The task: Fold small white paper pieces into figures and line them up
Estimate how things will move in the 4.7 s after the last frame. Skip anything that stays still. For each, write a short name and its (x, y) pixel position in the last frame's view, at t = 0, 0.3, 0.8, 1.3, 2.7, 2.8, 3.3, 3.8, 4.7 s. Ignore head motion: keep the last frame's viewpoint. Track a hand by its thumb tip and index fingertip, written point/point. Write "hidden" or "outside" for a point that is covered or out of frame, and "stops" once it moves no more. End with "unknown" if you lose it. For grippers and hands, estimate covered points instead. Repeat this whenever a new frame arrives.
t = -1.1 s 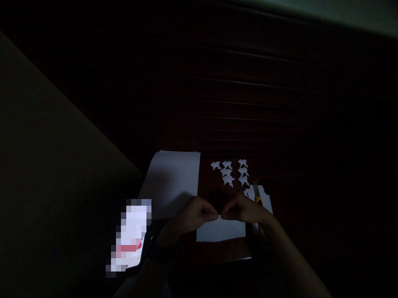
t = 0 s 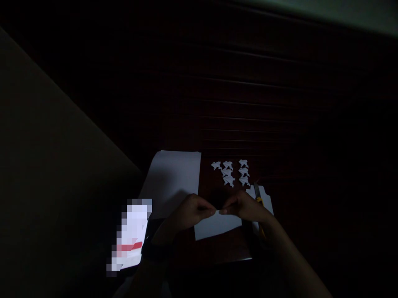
small white paper sheet: (218, 224) (225, 229) (239, 222) (210, 184) (216, 184) (217, 182) (224, 193) (218, 187) (218, 192)
left hand: (215, 212)/(219, 214) (216, 216)/(219, 220) (209, 212)/(214, 216) (209, 186)/(215, 188) (210, 189)/(209, 195) (210, 190)/(212, 193) (214, 200)/(218, 195) (210, 189)/(210, 188) (210, 189)/(210, 183)
right hand: (222, 213)/(223, 216) (227, 213)/(229, 216) (243, 206)/(243, 209) (223, 200)/(215, 192) (226, 188)/(222, 186) (227, 189)/(222, 187) (225, 202)/(221, 195) (226, 190)/(225, 196) (227, 184)/(224, 187)

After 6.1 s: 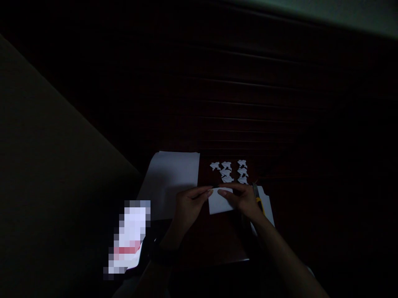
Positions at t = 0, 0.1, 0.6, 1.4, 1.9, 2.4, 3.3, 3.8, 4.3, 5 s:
small white paper sheet: (221, 200) (221, 201) (223, 203) (223, 203) (223, 203) (223, 203) (222, 204) (222, 200) (211, 190) (225, 207)
left hand: (211, 192)/(211, 187) (211, 192)/(212, 188) (213, 194)/(213, 189) (213, 195)/(214, 191) (214, 195)/(215, 190) (214, 195)/(215, 191) (213, 194)/(215, 191) (211, 192)/(212, 188) (206, 188)/(210, 192) (217, 203)/(221, 207)
right hand: (223, 192)/(220, 187) (222, 192)/(221, 187) (224, 192)/(222, 188) (223, 193)/(222, 188) (223, 193)/(222, 189) (223, 193)/(223, 188) (223, 192)/(222, 189) (225, 189)/(222, 190) (223, 201)/(212, 193) (223, 202)/(220, 193)

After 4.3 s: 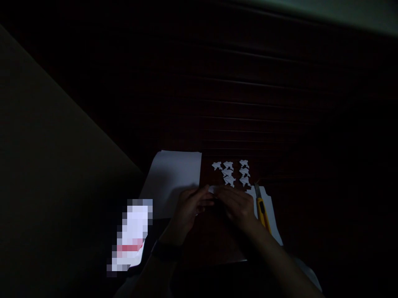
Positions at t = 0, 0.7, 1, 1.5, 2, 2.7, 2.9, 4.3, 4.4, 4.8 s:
small white paper sheet: (213, 190) (227, 207) (224, 205) (225, 203) (226, 204) (224, 203) (227, 204) (214, 220) (214, 221) (205, 213)
left hand: (208, 188)/(212, 192) (219, 203)/(223, 208) (216, 200)/(220, 204) (217, 199)/(218, 207) (215, 197)/(216, 205) (215, 195)/(217, 189) (216, 196)/(219, 191) (215, 196)/(215, 202) (215, 196)/(214, 202) (208, 191)/(206, 198)
right hand: (225, 201)/(214, 193) (225, 202)/(222, 193) (227, 199)/(227, 190) (230, 191)/(230, 190) (229, 189)/(230, 191) (230, 187)/(230, 191) (231, 187)/(232, 192) (216, 204)/(223, 213) (216, 202)/(224, 212) (217, 205)/(219, 216)

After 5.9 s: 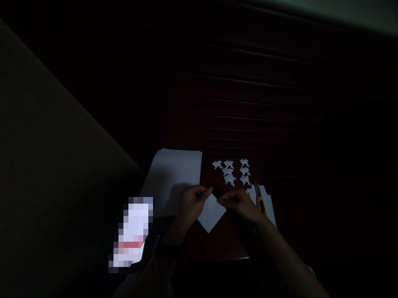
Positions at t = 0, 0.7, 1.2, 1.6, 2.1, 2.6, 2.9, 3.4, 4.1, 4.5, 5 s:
small white paper sheet: (211, 213) (216, 196) (223, 200) (228, 202) (224, 203) (222, 213) (217, 256) (212, 246) (219, 251) (223, 266) (224, 266)
left hand: (213, 189)/(211, 198) (213, 187)/(213, 187) (217, 193)/(218, 193) (220, 198)/(221, 198) (225, 202)/(226, 198) (218, 215)/(222, 212) (222, 235)/(224, 236) (210, 227)/(212, 221) (211, 234)/(220, 233) (215, 253)/(229, 250) (216, 251)/(226, 241)
right hand: (220, 202)/(218, 205) (224, 188)/(223, 195) (228, 185)/(226, 188) (229, 184)/(229, 187) (234, 186)/(232, 187) (236, 211)/(232, 211) (227, 242)/(228, 245) (225, 267)/(232, 233) (220, 273)/(225, 251) (220, 291)/(231, 264) (222, 296)/(231, 267)

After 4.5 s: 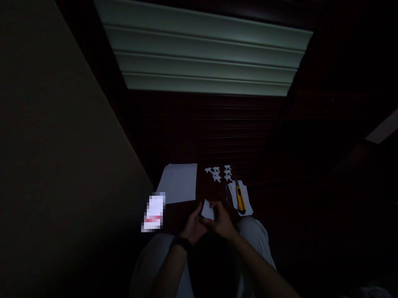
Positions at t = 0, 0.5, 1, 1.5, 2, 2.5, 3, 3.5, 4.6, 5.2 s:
small white paper sheet: (208, 210) (208, 211) (209, 213) (210, 207) (200, 177) (200, 172) (202, 172) (202, 169) (205, 171) (205, 171)
left hand: (203, 204)/(211, 204) (204, 206)/(211, 204) (204, 207)/(212, 207) (208, 205)/(209, 200) (199, 176)/(198, 176) (197, 173)/(198, 175) (199, 175)/(200, 175) (198, 173)/(200, 175) (203, 174)/(202, 174) (203, 173)/(201, 173)
right hand: (206, 220)/(212, 208) (207, 219)/(211, 208) (218, 203)/(216, 204) (213, 193)/(214, 191) (203, 179)/(203, 169) (209, 176)/(203, 174) (206, 182)/(203, 178) (205, 176)/(204, 178) (209, 172)/(208, 175) (210, 171)/(210, 177)

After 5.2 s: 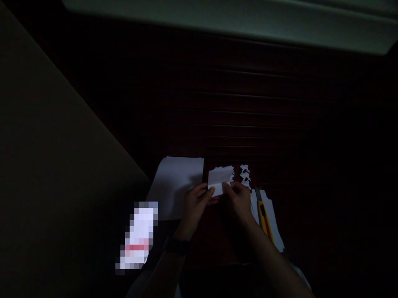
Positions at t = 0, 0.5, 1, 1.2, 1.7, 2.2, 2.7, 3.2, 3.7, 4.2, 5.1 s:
small white paper sheet: (219, 182) (217, 185) (218, 185) (218, 186) (219, 189) (221, 191) stops
right hand: (226, 184)/(226, 191) (227, 186)/(225, 191) (226, 185)/(227, 186) (225, 186)/(228, 178) (225, 188)/(224, 186) (226, 189)/(225, 184) (226, 189)/(224, 183) (226, 190)/(224, 183) (225, 190)/(224, 184) (224, 192)/(223, 185) (224, 195)/(221, 187)

